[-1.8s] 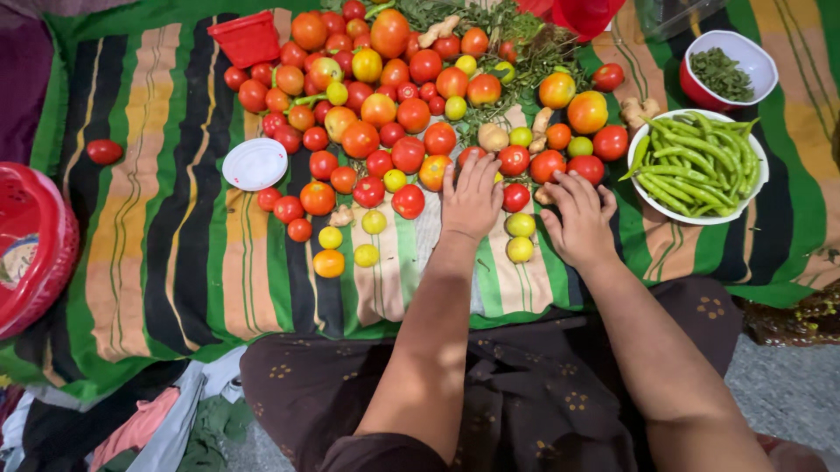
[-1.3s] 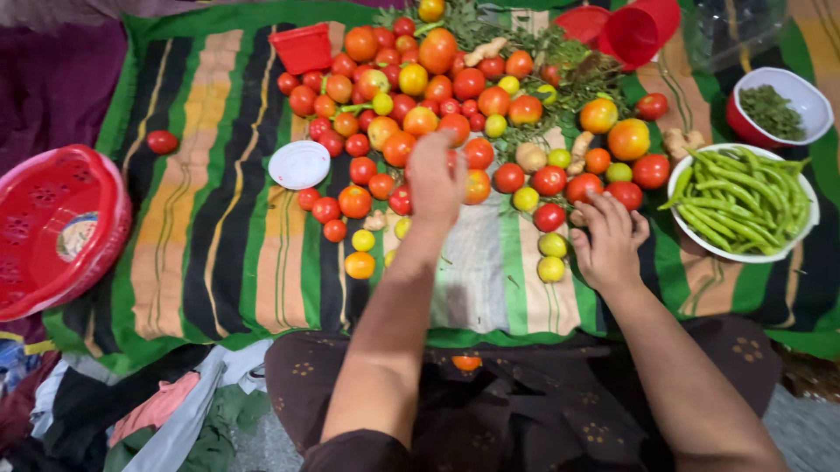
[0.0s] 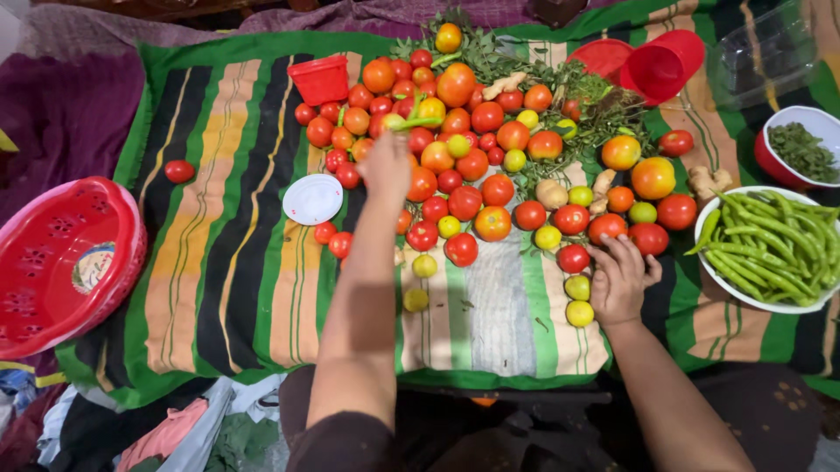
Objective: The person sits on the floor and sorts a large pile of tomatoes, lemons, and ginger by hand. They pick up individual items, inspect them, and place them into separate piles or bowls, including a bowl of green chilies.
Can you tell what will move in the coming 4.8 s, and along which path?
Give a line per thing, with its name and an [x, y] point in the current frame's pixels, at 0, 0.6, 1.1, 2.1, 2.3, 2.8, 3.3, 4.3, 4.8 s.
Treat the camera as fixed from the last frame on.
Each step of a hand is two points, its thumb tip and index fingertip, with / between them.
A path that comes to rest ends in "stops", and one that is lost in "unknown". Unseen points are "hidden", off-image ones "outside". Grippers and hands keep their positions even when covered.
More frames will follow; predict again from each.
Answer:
green chili: [420, 123] [585, 266] [639, 233] outside outside hidden hidden hidden hidden
green chili: [413, 110] [563, 250] [534, 231] [498, 234] [497, 237] [499, 235] [522, 228] [666, 153] hidden
left hand: [402, 144]/[404, 142] [550, 254]/[558, 259] [509, 237]/[526, 239] [498, 244]/[506, 242] [491, 237]/[501, 243] [493, 234]/[504, 240] [503, 238]/[512, 236] [498, 231]/[521, 229] [498, 231]/[522, 230]
right hand: [596, 268]/[590, 249] [599, 264]/[612, 244] [651, 242]/[647, 238] outside outside outside [662, 219]/[678, 207] [694, 175]/[710, 167] unknown

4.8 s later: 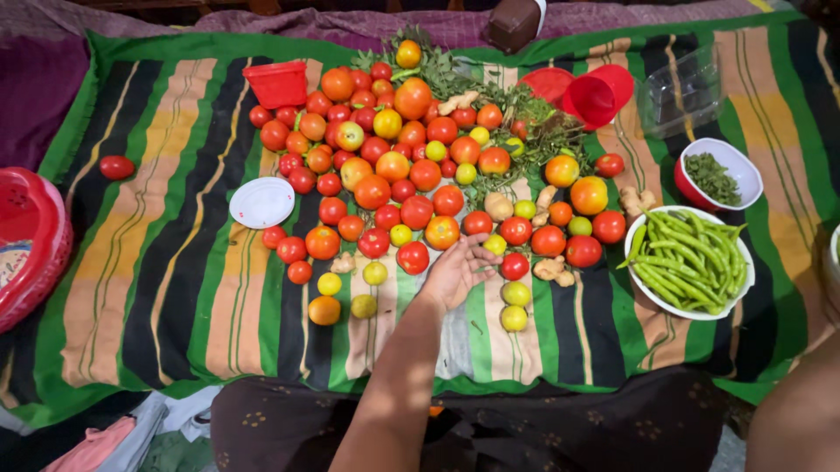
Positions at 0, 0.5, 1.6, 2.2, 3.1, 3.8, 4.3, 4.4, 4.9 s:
left hand: [462, 237]/[484, 238] [460, 239]/[483, 240] [380, 187]/[390, 194] [317, 135]/[292, 120] [334, 140]/[333, 127] [325, 148]/[324, 132] [306, 128]/[301, 129] [290, 123]/[285, 118] [298, 131]/[296, 134]

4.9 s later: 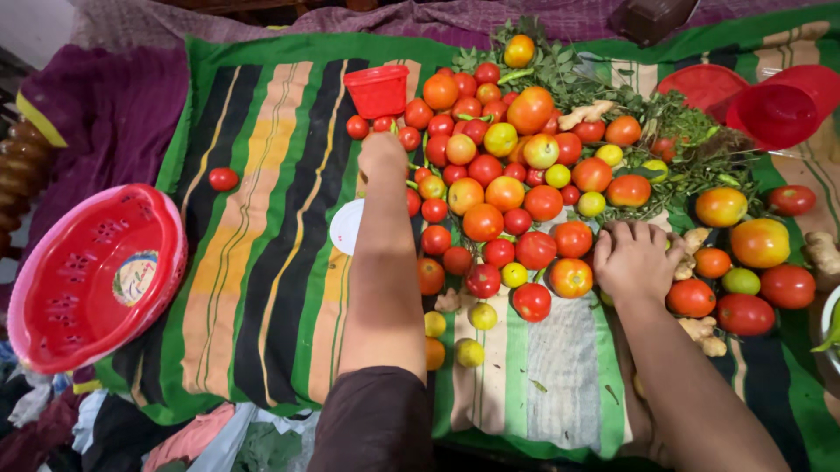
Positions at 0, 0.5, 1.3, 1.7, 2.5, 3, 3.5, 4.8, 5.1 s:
bunch of green chilies: [392, 130] [393, 135] [411, 144] [418, 142] [582, 244] [551, 273] stops
left hand: [390, 142]/[387, 145] [406, 157]/[389, 153] [437, 169]/[426, 165] [437, 164]/[433, 163] [556, 258]/[545, 225] [419, 201]/[413, 188] [418, 190]/[404, 180] [462, 277]/[458, 259] [462, 280]/[460, 262]
right hand: [604, 236]/[613, 227] [605, 237]/[610, 229] [605, 235]/[613, 231] [607, 234]/[614, 231] [611, 224]/[620, 225] [612, 228]/[619, 224] [610, 226]/[617, 221] [446, 162]/[441, 132] [481, 181]/[485, 140]

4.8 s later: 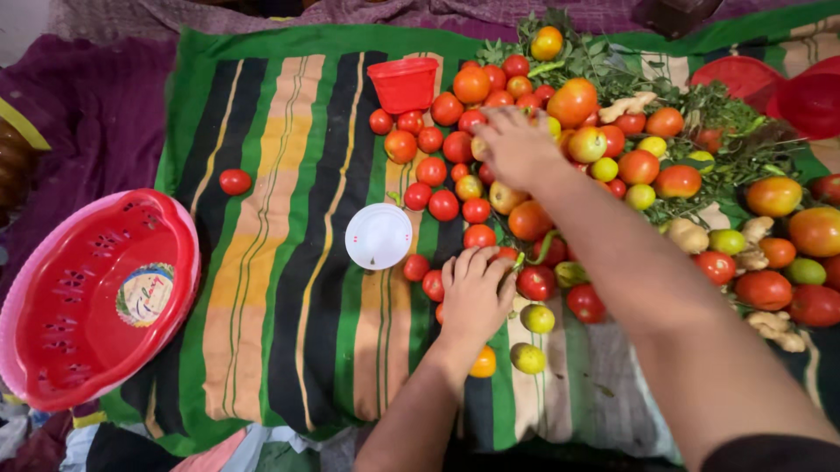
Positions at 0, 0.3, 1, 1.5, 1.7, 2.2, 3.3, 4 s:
large orange tomato: [572, 102] [572, 102] [576, 103] [592, 80] stops
left hand: [513, 279]/[507, 260] [513, 281]/[511, 263] [521, 281]/[527, 257] [519, 277]/[520, 256] [519, 275]/[520, 254] [515, 268]/[518, 250] [522, 275]/[523, 259] [525, 273]/[524, 263]
right hand: [485, 159]/[478, 128] [520, 178]/[522, 135] [576, 122]/[587, 111] [510, 121]/[523, 108] [514, 119]/[520, 115] [565, 60]/[558, 51] [491, 183]/[499, 167] [647, 266]/[660, 252]

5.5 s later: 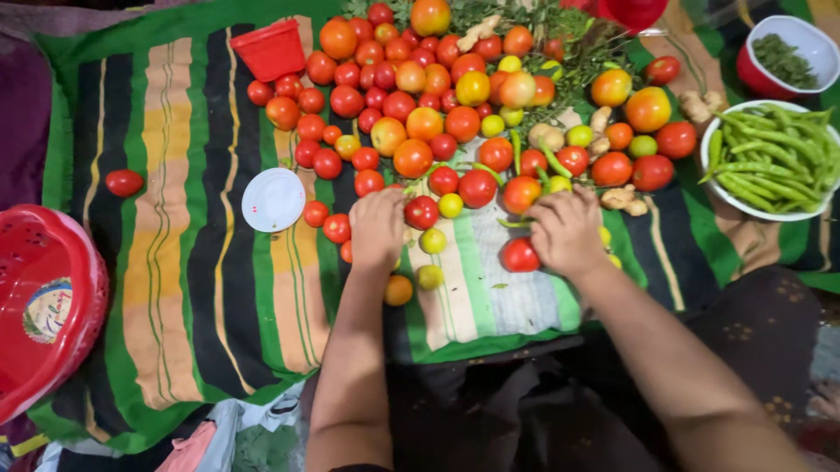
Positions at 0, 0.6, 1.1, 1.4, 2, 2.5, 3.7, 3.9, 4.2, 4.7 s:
curved green chili: hidden hidden hidden hidden hidden [561, 156] [668, 166] outside hidden hidden
left hand: [401, 207]/[402, 196] [488, 173]/[490, 160] [445, 187]/[445, 170] [448, 173]/[449, 169] [453, 176]/[440, 176] [423, 195]/[420, 178] [606, 210]/[609, 196] [603, 209]/[606, 195] stops
right hand: [534, 224]/[532, 212] [515, 225]/[528, 200] [513, 220]/[531, 191] [506, 227]/[531, 181] [500, 230]/[519, 198] [580, 170]/[562, 158] [700, 170]/[702, 160] outside outside outside

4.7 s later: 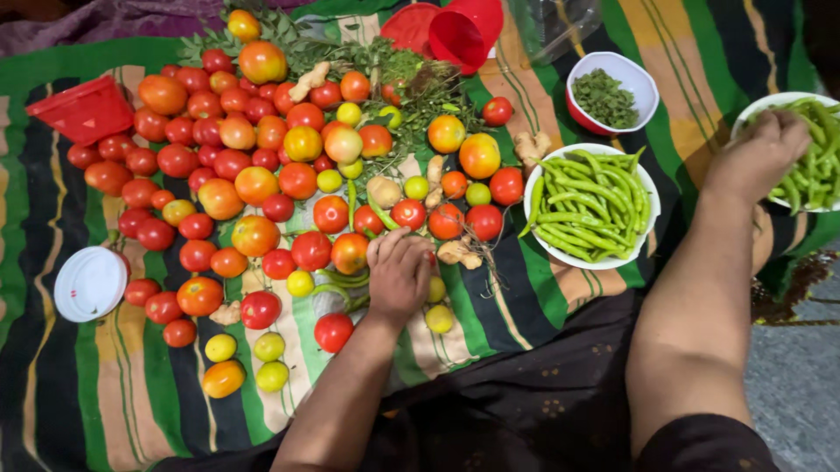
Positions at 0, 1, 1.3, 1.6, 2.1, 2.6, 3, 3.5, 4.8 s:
short green chili: hidden [405, 271] [407, 267] [472, 202] [804, 163] hidden hidden hidden hidden
left hand: [428, 254]/[430, 246] [386, 251]/[364, 228] [385, 251]/[372, 229] [384, 255]/[375, 231] [380, 255]/[371, 235] [381, 254]/[374, 234] [379, 251]/[373, 230] [386, 245]/[380, 227] [396, 253]/[394, 238]
right hand: [771, 120]/[774, 113] [403, 252]/[410, 224] [410, 249]/[413, 236] [494, 204]/[495, 196] [800, 161]/[813, 166] [788, 177]/[800, 180] [781, 174]/[799, 163] [529, 200]/[528, 201] [835, 172]/outside

